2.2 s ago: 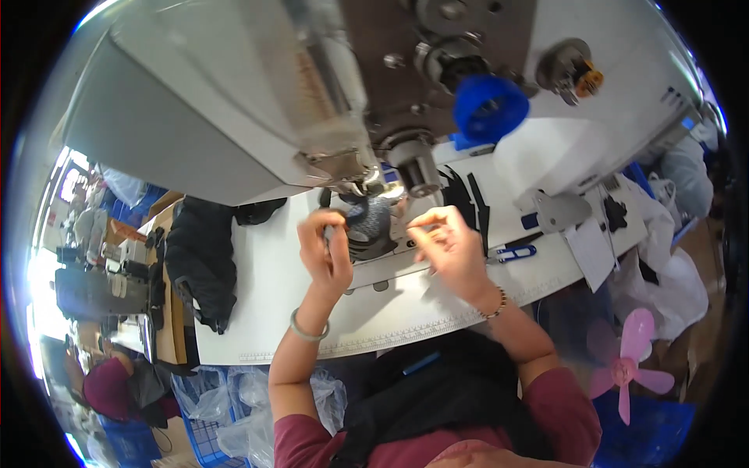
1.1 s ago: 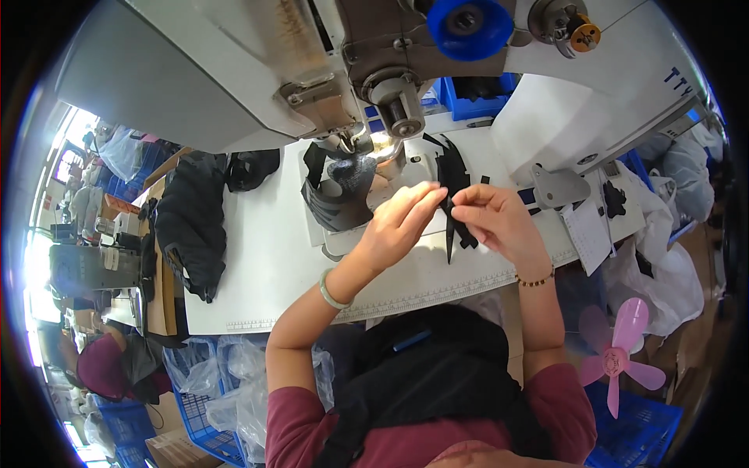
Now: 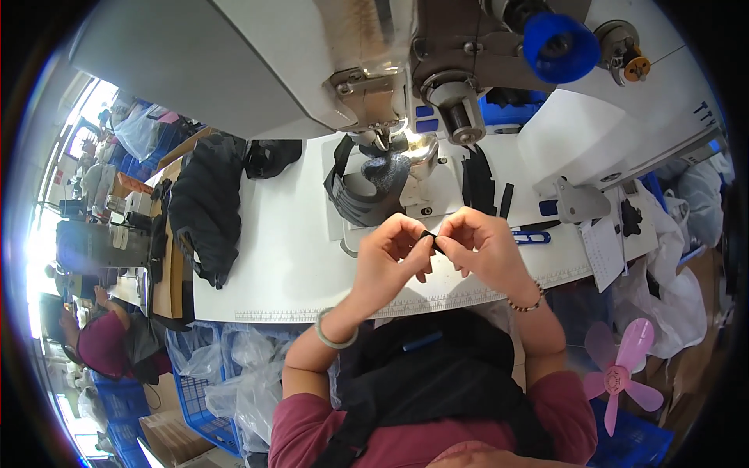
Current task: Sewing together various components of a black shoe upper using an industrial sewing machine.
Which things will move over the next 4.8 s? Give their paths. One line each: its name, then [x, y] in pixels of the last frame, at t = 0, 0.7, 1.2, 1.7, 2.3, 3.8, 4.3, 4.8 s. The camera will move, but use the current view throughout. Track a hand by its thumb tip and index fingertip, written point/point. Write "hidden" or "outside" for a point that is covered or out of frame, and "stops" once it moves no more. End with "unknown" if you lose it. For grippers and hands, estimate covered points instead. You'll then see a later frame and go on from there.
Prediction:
black shoe upper: [367, 186] [367, 186] [381, 187] [383, 182] [377, 181] [340, 205] [281, 246] [287, 245]
narrow black fabric strip: [431, 240] [365, 164] [381, 162] [390, 165] [391, 167] hidden [303, 236] [324, 261]
left hand: [429, 241]/[427, 241] [351, 166]/[354, 165] [368, 159]/[370, 167] [370, 165]/[367, 169] [376, 159]/[381, 162] [332, 214]/[340, 201] [293, 247]/[288, 204] [297, 239]/[287, 210]
right hand: [441, 244]/[442, 240] [403, 192]/[418, 184] [405, 184]/[415, 175] [404, 188]/[402, 168] [404, 190]/[400, 169] [365, 247]/[378, 225] [328, 241]/[317, 225] [350, 263]/[326, 262]

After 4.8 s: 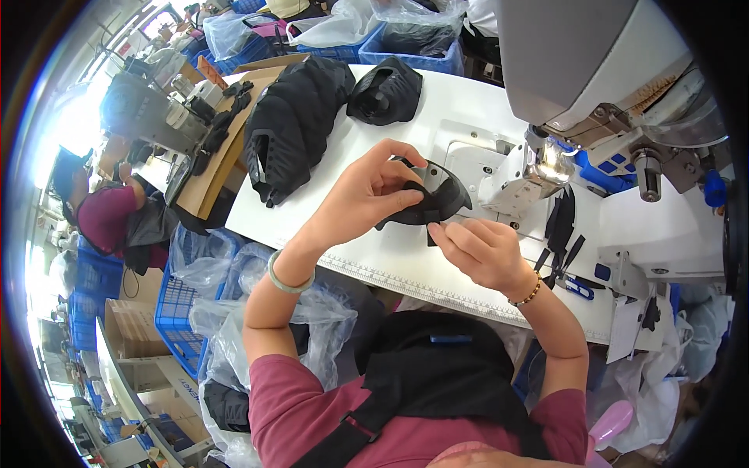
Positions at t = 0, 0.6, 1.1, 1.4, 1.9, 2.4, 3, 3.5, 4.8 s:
black shoe upper: [426, 197] [389, 224] [265, 188] [271, 160] stops
black shoe upper: [385, 92] [385, 92] [385, 92] [385, 92] [385, 88] [361, 90] [336, 84] [440, 195] [513, 191]
left hand: [416, 195]/[419, 164] [342, 207]/[354, 207] [230, 179]/[235, 169] [316, 109]/[315, 101] [398, 95]/[381, 85] [357, 109]/[358, 120] [329, 131]/[331, 122] [422, 162]/[436, 169] [503, 145]/[501, 147]
right hand: [449, 242]/[435, 230] [398, 288]/[390, 280] [272, 236]/[272, 228] [290, 231]/[286, 219] [414, 265]/[402, 246] [428, 206]/[433, 170] [412, 142]/[411, 130] [454, 213]/[438, 230] [523, 211]/[513, 211]

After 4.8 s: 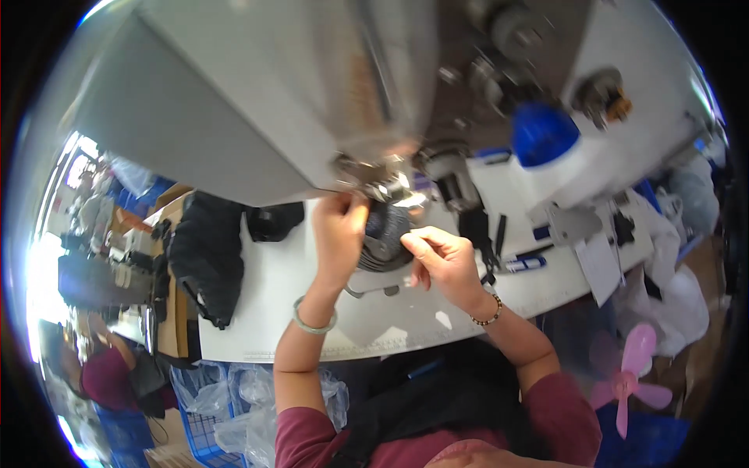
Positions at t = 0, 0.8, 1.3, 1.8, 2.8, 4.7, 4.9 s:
narrow black fabric strip: hidden [486, 245] [440, 274] [449, 276] [459, 273] [429, 282] [375, 226]
left hand: [361, 193]/[362, 195] [436, 279]/[438, 267] [427, 262]/[430, 271] [447, 299]/[444, 301] [437, 280]/[446, 265] [419, 284]/[416, 280] [359, 232]/[363, 230]
right hand: [408, 243]/[402, 246] [490, 243]/[491, 247] [465, 265]/[460, 263] [465, 255]/[466, 245] [468, 272]/[465, 271] [434, 296]/[432, 273] [410, 255]/[425, 237]

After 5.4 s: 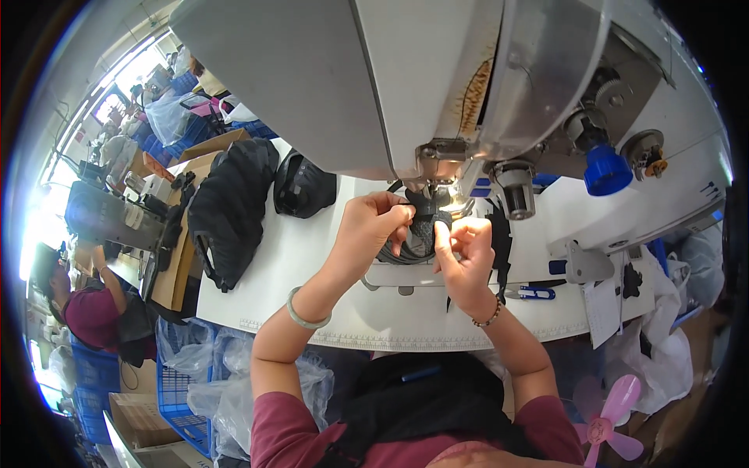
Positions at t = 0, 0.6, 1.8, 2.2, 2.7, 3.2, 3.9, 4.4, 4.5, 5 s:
black shoe upper: [417, 230] [420, 228] [409, 227] [401, 238] [399, 242] [322, 275] [324, 277] [328, 308] [307, 302] [223, 284]
narrow black fabric strip: [421, 209] [430, 210] [426, 210] [402, 223] [371, 240] [340, 256] [355, 287] hidden hidden hidden
left hand: [409, 208]/[406, 217] [417, 206]/[414, 210] [419, 201]/[427, 194] [407, 184]/[409, 189] [408, 183]/[409, 188] [329, 267]/[336, 227] [335, 266]/[335, 225] [333, 290]/[314, 265] [280, 280]/[263, 274] [192, 284]/[194, 276]
right hand: [435, 230]/[448, 233] [435, 233]/[436, 214] [436, 236]/[434, 215] [440, 229]/[454, 225] [431, 238]/[445, 222] [360, 285]/[357, 257] [377, 300]/[364, 294] [364, 307]/[364, 290] [358, 317]/[354, 303] [249, 328]/[248, 324]

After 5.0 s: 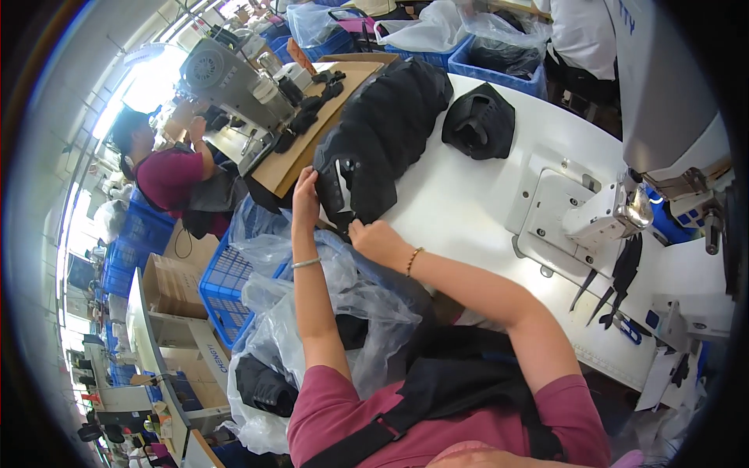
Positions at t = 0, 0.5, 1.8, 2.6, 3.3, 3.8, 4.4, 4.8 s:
black shoe upper: [355, 185] [377, 153] stops
black shoe upper: [479, 122] [479, 122] [504, 115] [613, 226] [626, 222] stops
narrow black fabric strip: [582, 290] [582, 290] [582, 290] [582, 290] [582, 290] [582, 290] [576, 286] [593, 306]
left hand: [312, 172]/[317, 165] [475, 133]/[468, 120] [475, 102]/[481, 107] [604, 193]/[595, 199] [601, 184]/[600, 196] [592, 214]/[599, 203] [557, 286]/[579, 283] [585, 296]/[601, 288]
right hand: [359, 240]/[360, 235] [358, 212]/[346, 193] [488, 159]/[489, 143] [618, 236]/[600, 248] [615, 232]/[606, 233] [625, 287]/[625, 286] [577, 296]/[582, 297] [601, 308]/[601, 305]

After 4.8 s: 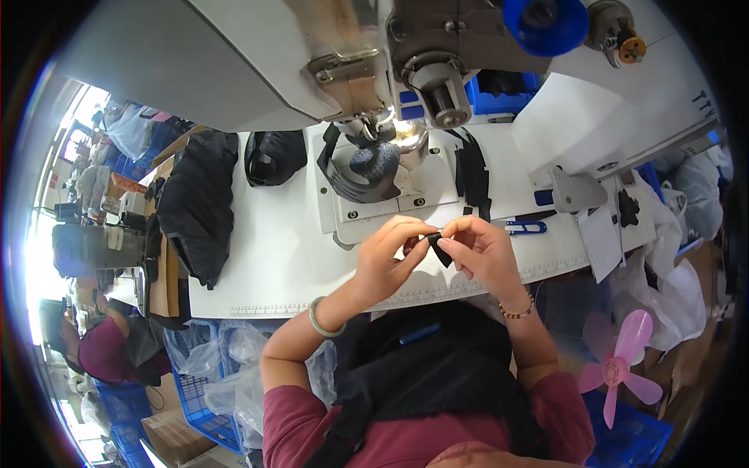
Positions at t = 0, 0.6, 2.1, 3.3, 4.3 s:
black shoe upper: [362, 167] [362, 167] [363, 180] [356, 178] [323, 204]
narrow black fabric strip: [438, 246] [430, 232] [373, 153] [373, 150] hidden
left hand: [424, 242]/[431, 226] [424, 235]/[423, 226] [360, 153]/[361, 162] [362, 148]/[365, 150] [317, 217]/[315, 212]
right hand: [443, 244]/[444, 240] [437, 229]/[440, 216] [397, 178]/[404, 164] [397, 176]/[391, 154] [352, 247]/[359, 221]

